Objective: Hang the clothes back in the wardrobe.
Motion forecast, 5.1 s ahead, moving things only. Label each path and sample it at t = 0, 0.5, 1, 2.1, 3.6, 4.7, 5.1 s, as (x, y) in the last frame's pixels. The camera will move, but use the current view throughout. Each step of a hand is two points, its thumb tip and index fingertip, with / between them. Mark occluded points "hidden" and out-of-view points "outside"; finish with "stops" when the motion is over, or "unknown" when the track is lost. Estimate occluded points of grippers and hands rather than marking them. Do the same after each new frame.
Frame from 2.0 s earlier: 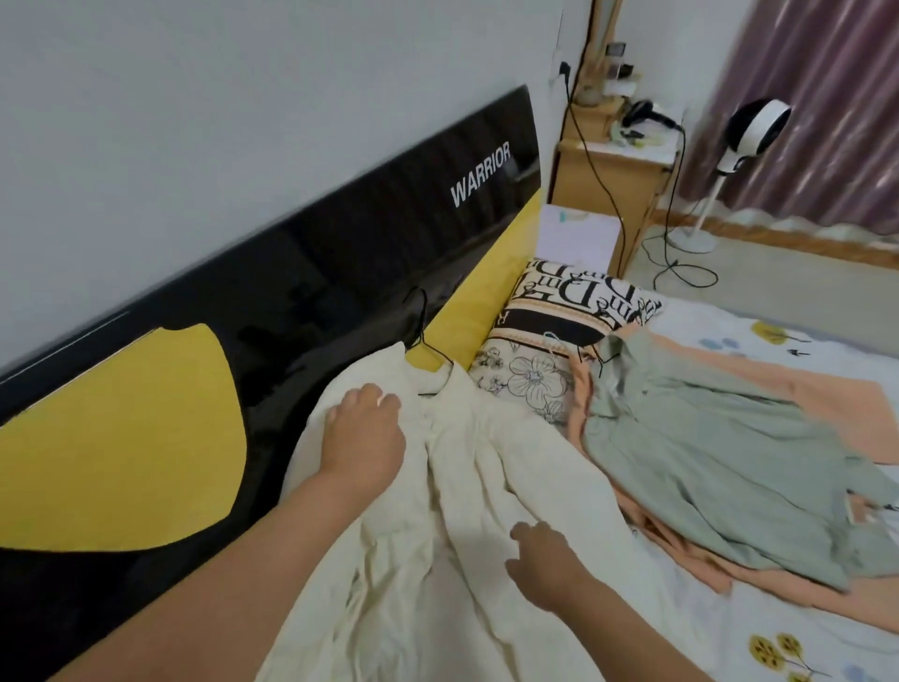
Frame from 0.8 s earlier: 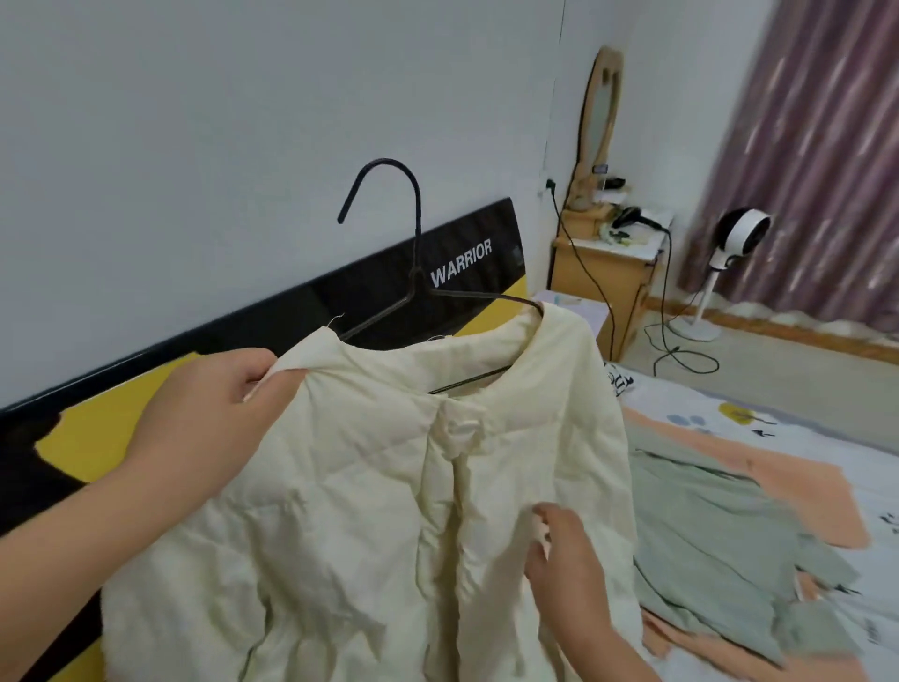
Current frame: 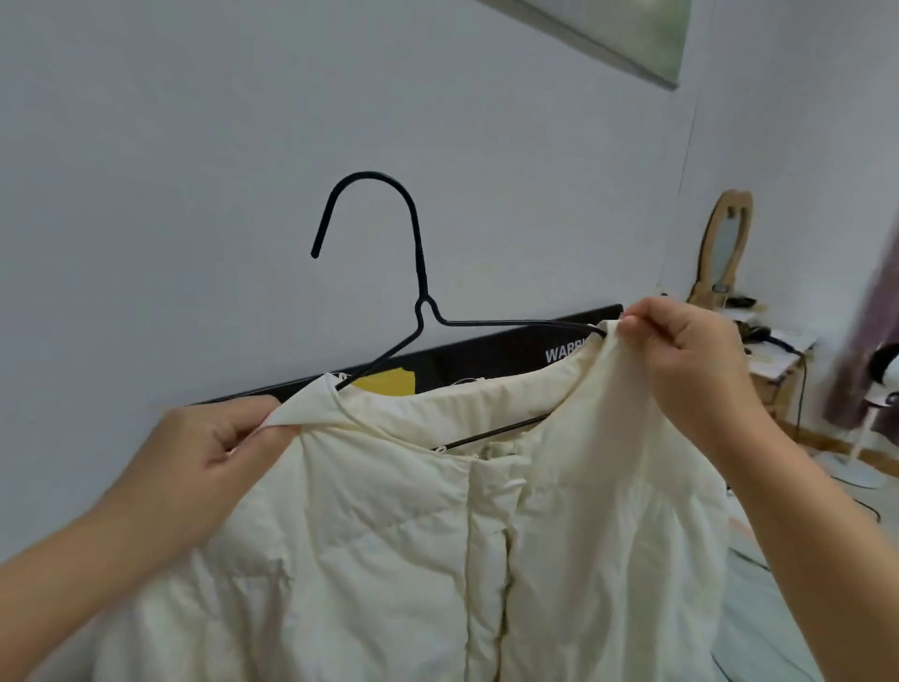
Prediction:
right hand: (623, 318)/(608, 334) (287, 587)/outside unknown

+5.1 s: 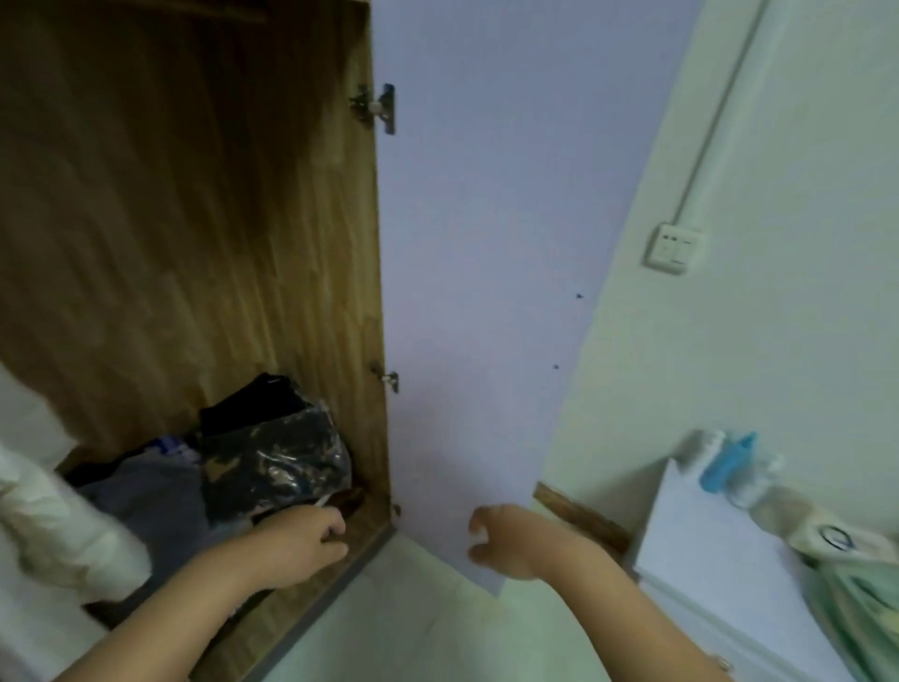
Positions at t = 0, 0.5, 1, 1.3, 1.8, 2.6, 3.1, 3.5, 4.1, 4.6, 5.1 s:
left hand: (354, 539)/(354, 535) (749, 642)/(731, 629) outside outside unknown
right hand: (471, 539)/(470, 513) outside outside outside unknown

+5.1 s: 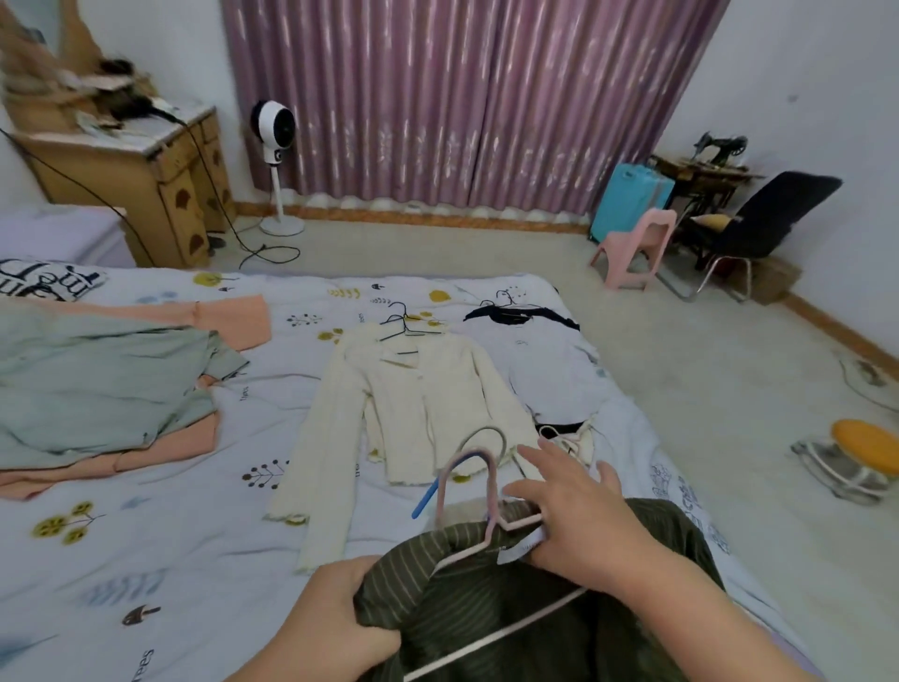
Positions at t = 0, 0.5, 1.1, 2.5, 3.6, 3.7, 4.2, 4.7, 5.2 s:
bunch of olive striped, green and grey shirts on hangers: (513, 619) outside hidden hidden hidden hidden hidden hidden hidden
left hand: (393, 616)/(398, 612) outside unknown
right hand: (515, 537)/(496, 486) outside unknown

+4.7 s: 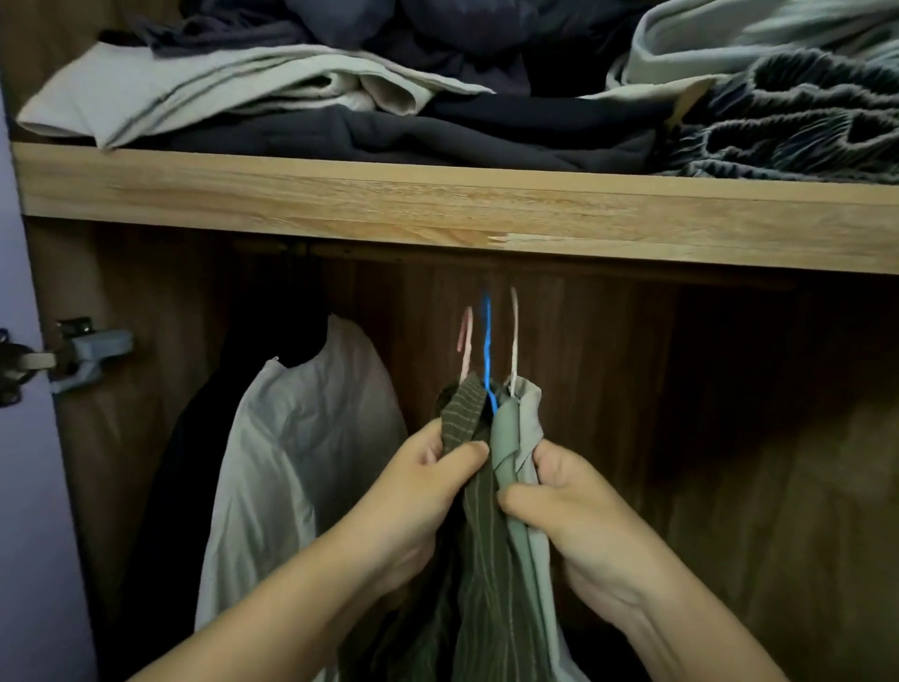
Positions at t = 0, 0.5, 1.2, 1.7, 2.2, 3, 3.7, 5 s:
bunch of olive striped, green and grey shirts on hangers: (485, 555) (374, 454) (369, 449) (362, 446) (324, 453) (318, 474) (324, 612) hidden
left hand: (490, 439)/(509, 431) (352, 327)/(371, 324) (340, 306)/(349, 297) (337, 327)/(345, 319) (305, 345)/(316, 350) (303, 423)/(309, 387) outside unknown
right hand: (488, 506)/(455, 463) (413, 387)/(391, 353) (390, 372)/(386, 336) (373, 366)/(372, 341) (330, 359)/(355, 337) (334, 421)/(351, 393) outside unknown

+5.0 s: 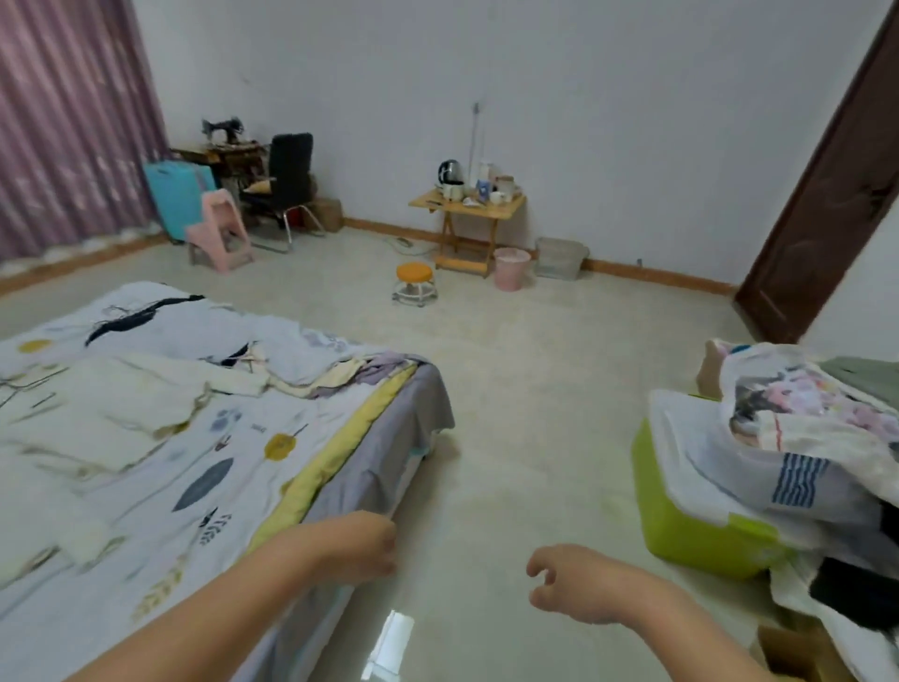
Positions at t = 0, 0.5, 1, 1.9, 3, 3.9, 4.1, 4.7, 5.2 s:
left hand: (390, 555)/(373, 561) (276, 520)/(268, 520) (58, 532)/(55, 544) outside outside outside outside unknown
right hand: (523, 585)/(520, 560) (408, 467)/(404, 464) (223, 447)/(220, 448) outside outside outside outside outside outside

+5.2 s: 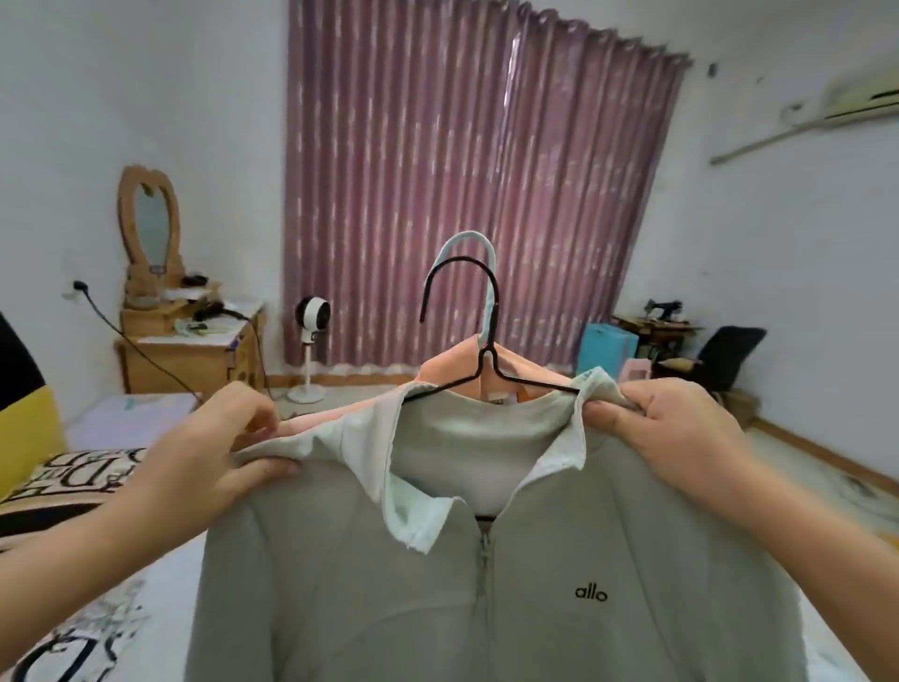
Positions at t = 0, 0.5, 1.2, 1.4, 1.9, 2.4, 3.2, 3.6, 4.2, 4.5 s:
sage zip jacket and peach shirt on hangers: (485, 562) outside hidden hidden hidden hidden hidden hidden hidden hidden
left hand: (300, 464)/(279, 440) (687, 566)/(703, 535) unknown
right hand: (570, 400)/(607, 440) outside unknown

